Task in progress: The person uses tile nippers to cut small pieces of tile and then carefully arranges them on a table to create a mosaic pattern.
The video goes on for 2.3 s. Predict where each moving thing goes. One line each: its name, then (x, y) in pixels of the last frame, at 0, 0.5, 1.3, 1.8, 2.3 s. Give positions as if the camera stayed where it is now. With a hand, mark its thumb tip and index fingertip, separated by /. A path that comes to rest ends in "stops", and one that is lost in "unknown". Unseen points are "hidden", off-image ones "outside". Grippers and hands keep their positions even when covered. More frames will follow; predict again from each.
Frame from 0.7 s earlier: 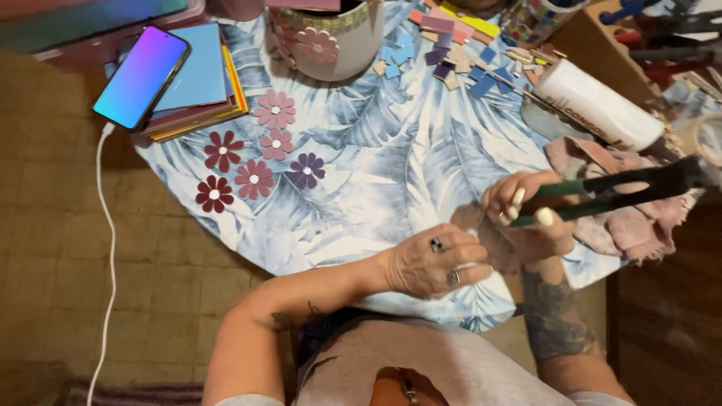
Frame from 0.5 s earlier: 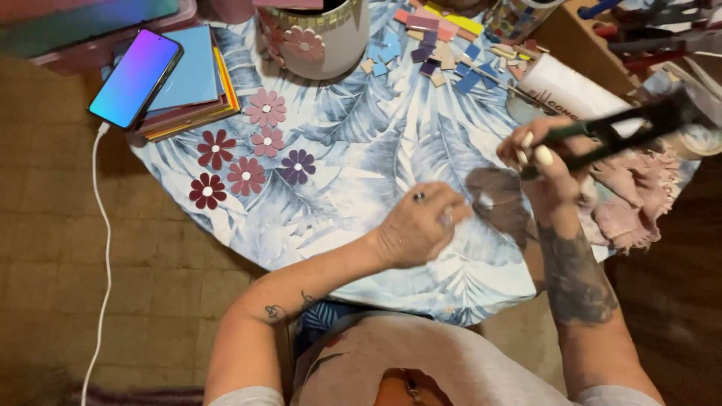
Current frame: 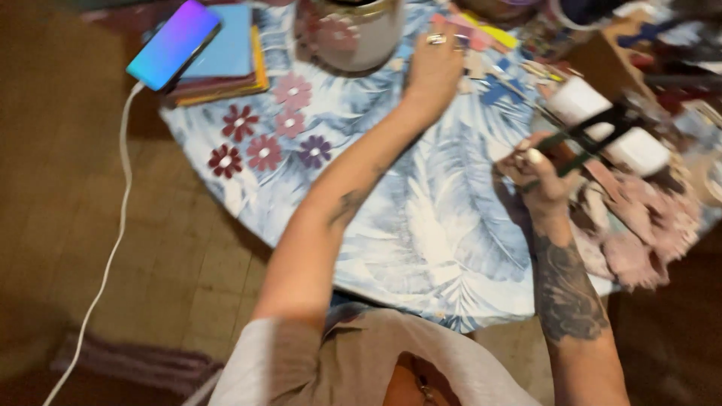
green-handled tile nippers: (587, 136) (586, 132) (555, 137) (556, 142) (467, 147)
left hand: (457, 58)/(458, 45) (458, 64)/(456, 47) (365, 189)/(369, 168) (382, 193)/(384, 168) (418, 133)/(422, 122)
right hand: (529, 153)/(523, 146) (522, 148)/(516, 145) (500, 160)/(496, 154) (503, 159)/(497, 154) (490, 166)/(487, 139)

